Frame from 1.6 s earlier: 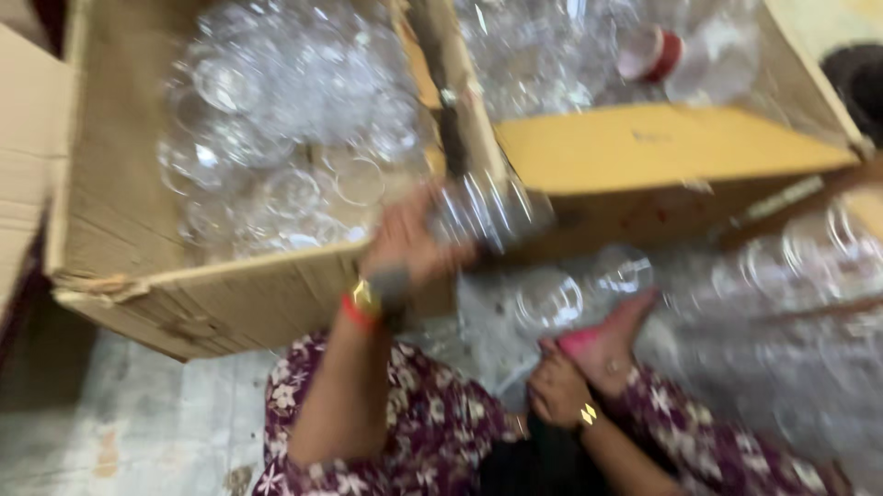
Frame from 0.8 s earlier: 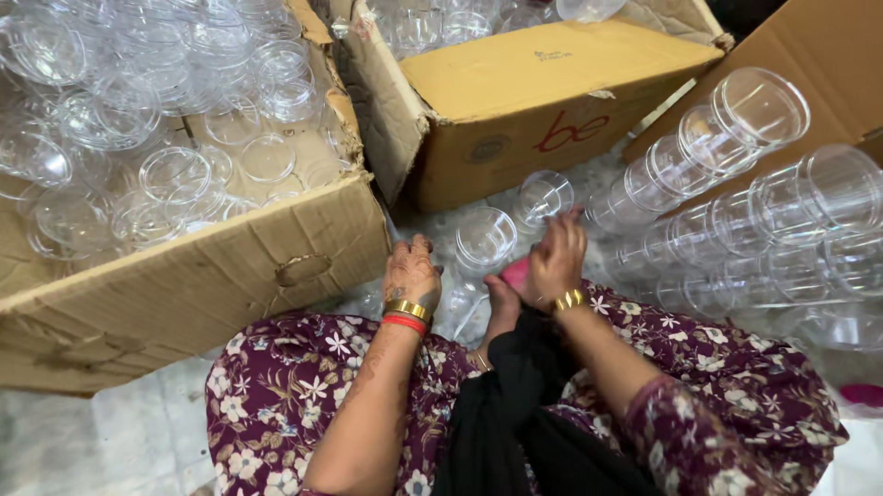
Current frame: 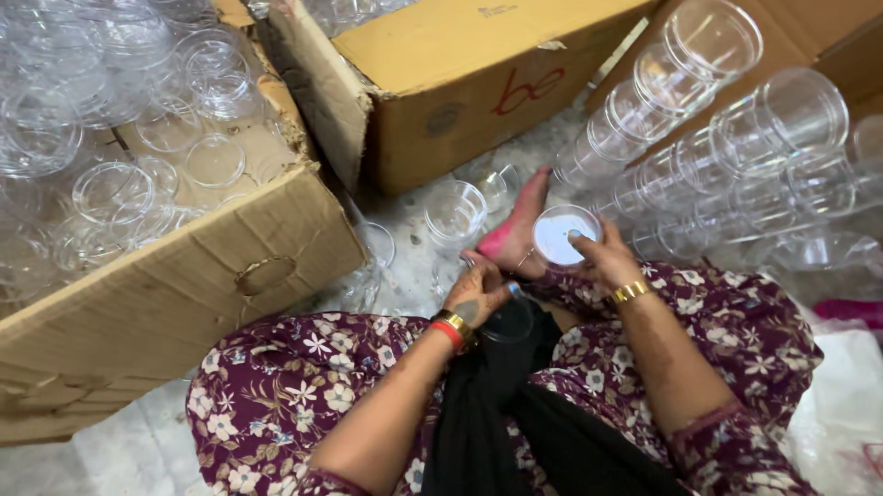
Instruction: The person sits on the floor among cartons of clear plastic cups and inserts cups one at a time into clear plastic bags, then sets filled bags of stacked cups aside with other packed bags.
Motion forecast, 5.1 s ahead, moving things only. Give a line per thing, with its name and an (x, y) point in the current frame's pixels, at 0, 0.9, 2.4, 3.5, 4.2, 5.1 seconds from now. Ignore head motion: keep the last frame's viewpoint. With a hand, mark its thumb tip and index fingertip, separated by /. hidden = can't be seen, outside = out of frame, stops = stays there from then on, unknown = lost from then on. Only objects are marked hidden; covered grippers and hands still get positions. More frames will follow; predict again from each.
clear plastic cup: hidden (441, 280) (441, 280) (441, 280) (441, 280) (463, 279)
clear plastic cup: (567, 237) (558, 237) (539, 253) (523, 249) (467, 188) (467, 188)
clear round plastic lid: (506, 318) (511, 308) (510, 260) (517, 268) hidden hidden
clear round plastic lid: (499, 187) (499, 187) (499, 187) (499, 187) hidden (551, 304)
left hand: (513, 296)/(501, 278) (525, 335)/(518, 287) (512, 289)/(489, 223) (526, 294)/(484, 220) (421, 235)/(402, 211) (430, 243)/(427, 242)
right hand: (579, 238)/(594, 218) (611, 223)/(569, 211) (555, 259)/(556, 220) (556, 229)/(511, 230) (509, 210)/(504, 187) (588, 291)/(576, 277)

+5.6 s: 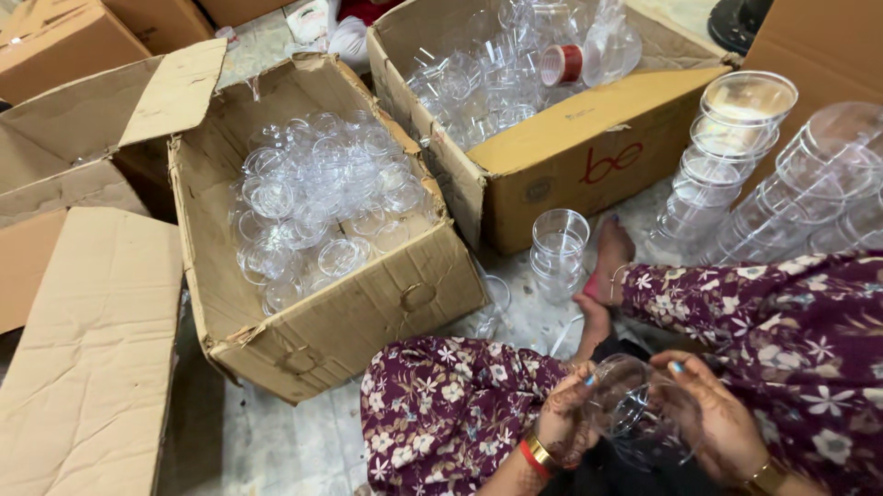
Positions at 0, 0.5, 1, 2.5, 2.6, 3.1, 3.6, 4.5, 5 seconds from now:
clear plastic cup: (617, 394) (619, 433) (665, 408) (600, 345) (610, 344) (555, 222) stops
clear round plastic lid: (654, 430) (620, 467) (557, 444) (615, 347) (625, 343) hidden hidden hidden hidden
left hand: (583, 373)/(611, 361) (581, 435)/(603, 377) (534, 436)/(545, 378) (618, 376)/(568, 322) (632, 389)/(574, 314) (575, 247)/(538, 202) (505, 238)/(486, 231) (409, 290)/(417, 280) (455, 431)/(454, 429)
right hand: (684, 371)/(661, 365) (667, 446)/(661, 370) (672, 448)/(698, 351) (627, 341)/(599, 315) (638, 336)/(610, 313) (640, 328)/(604, 326) (644, 225)/(628, 217) (639, 220)/(621, 223) (509, 335)/(510, 338)

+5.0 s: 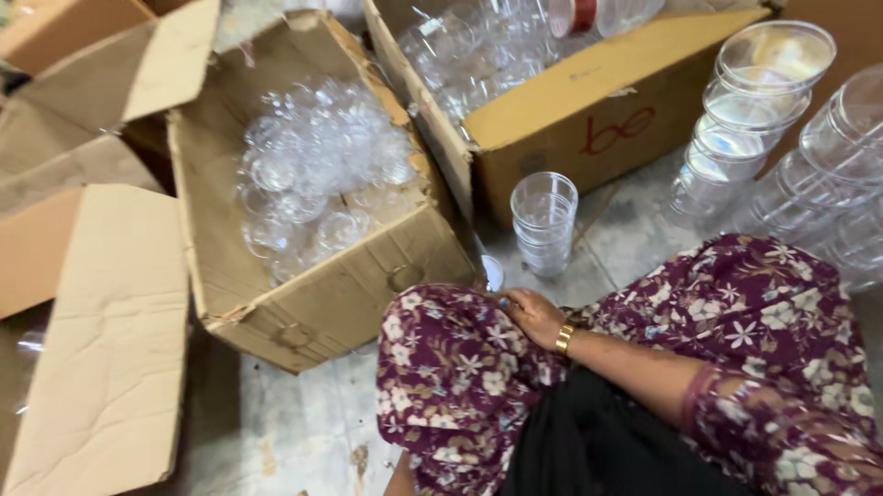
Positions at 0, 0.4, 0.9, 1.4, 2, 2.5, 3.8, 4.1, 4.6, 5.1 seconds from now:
bunch of thin plastic bags: hidden hidden (337, 357) (472, 283) (546, 315) (564, 302) (542, 334) (524, 331) (474, 321) (534, 310)
left hand: (450, 400)/(451, 398) (460, 369)/(459, 365) (348, 369)/(342, 359) (483, 317)/(467, 291) (521, 305)/(515, 293) (546, 306)/(529, 286) (501, 324)/(496, 309) (498, 307)/(507, 294) (441, 321)/(439, 302) (572, 386)/(580, 379)
right hand: (500, 316)/(502, 317) (539, 318)/(547, 322) (561, 327)/(570, 324) (564, 327)/(534, 266) (548, 327)/(538, 301) (558, 302)/(555, 280) (614, 312)/(625, 265) (549, 320)/(512, 308) (557, 307)/(545, 305) (570, 308)/(540, 312)

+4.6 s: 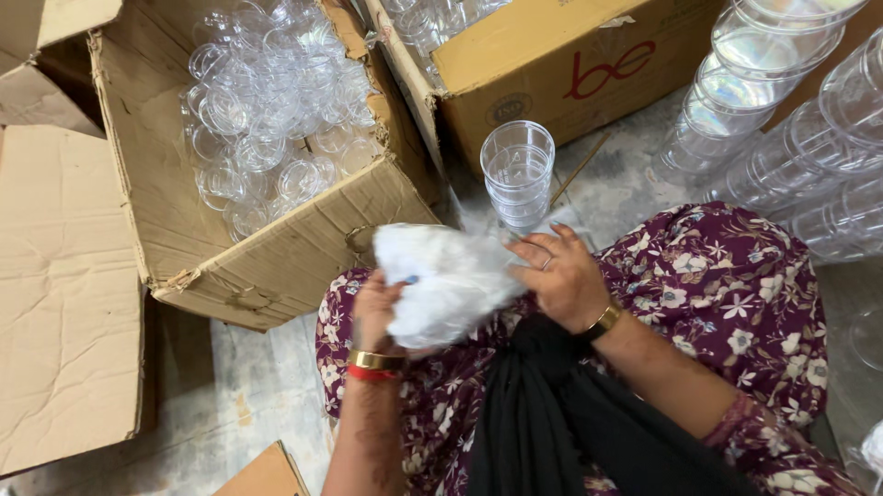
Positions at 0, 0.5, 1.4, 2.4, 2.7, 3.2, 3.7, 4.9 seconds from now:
clear plastic cup: (517, 158) (517, 158) (517, 158) (517, 158) (517, 158) (517, 158) (486, 172) (570, 296)
bunch of thin plastic bags: (441, 282) (500, 275) (565, 303) (554, 256) (552, 243) (512, 248) (471, 223) (560, 259)
left hand: (407, 282)/(405, 262) (535, 354)/(543, 347) (538, 263)/(528, 227) (502, 184)/(501, 174) (485, 185)/(491, 173) (403, 190)/(406, 184) (442, 194)/(431, 185) (505, 244)/(529, 233)
right hand: (526, 271)/(513, 269) (537, 275)/(507, 276) (576, 229)/(575, 221) (558, 187)/(562, 168) (598, 200)/(561, 198) (518, 227)/(522, 217) (503, 203)/(520, 142) (570, 194)/(577, 181)

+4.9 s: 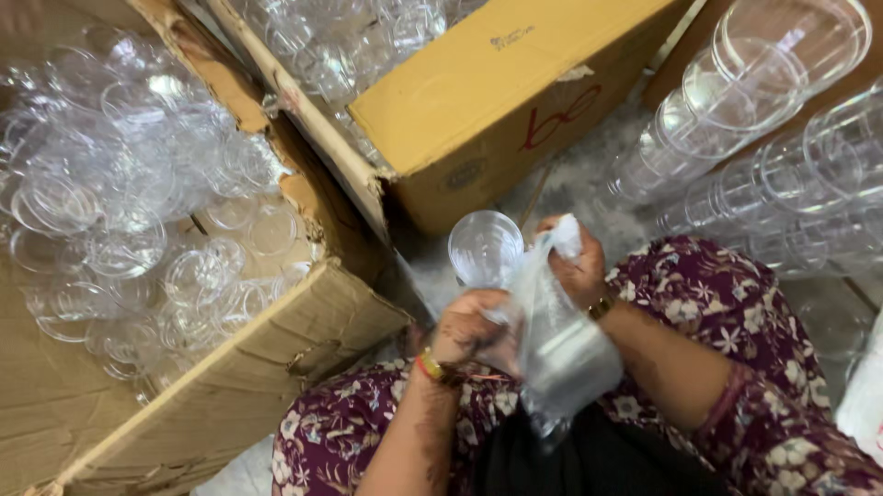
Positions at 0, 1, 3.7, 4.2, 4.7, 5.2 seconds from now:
clear plastic cup: (573, 361) (657, 424) hidden hidden hidden hidden
bunch of thin plastic bags: (555, 324) (637, 400) (798, 369) (816, 315) (696, 398) (565, 332)
left hand: (499, 324)/(518, 303) (563, 402)/(618, 343) unknown
right hand: (545, 246)/(545, 228) (648, 430)/(639, 358) outside outside (761, 326)/(698, 308) (568, 255)/(556, 250)

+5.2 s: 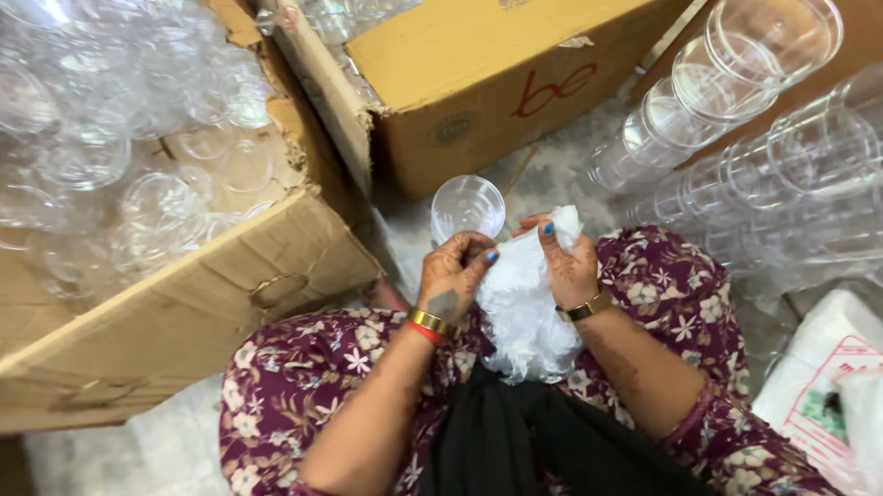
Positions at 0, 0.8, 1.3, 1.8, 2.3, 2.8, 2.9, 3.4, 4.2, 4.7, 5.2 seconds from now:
clear plastic cup: (468, 211) (468, 211) (468, 211) (469, 194) (488, 198) (480, 245) (484, 249) (478, 285) hidden hidden hidden
bunch of thin plastic bags: (527, 300) (479, 296) (482, 324) (502, 265) (515, 280) (478, 292) (478, 294) (482, 266) (646, 364) (755, 339) hidden
left hand: (494, 252)/(490, 239) (388, 210)/(404, 203) (400, 208)/(412, 209) (431, 210)/(419, 200) (450, 214)/(435, 188) (447, 212)/(450, 199) (445, 211)/(458, 203) (383, 210)/(410, 194) (384, 204)/(375, 196) (415, 210)/(398, 200) (435, 224)/(419, 205)
right hand: (541, 227)/(530, 223) (531, 250)/(513, 236) (536, 266)/(510, 264) (480, 203)/(501, 177) (498, 208)/(518, 163) (515, 213)/(514, 196) (517, 214)/(514, 198) (494, 221)/(482, 212) (715, 348)/(708, 312) (832, 335)/(798, 316) (697, 369)/(697, 357)

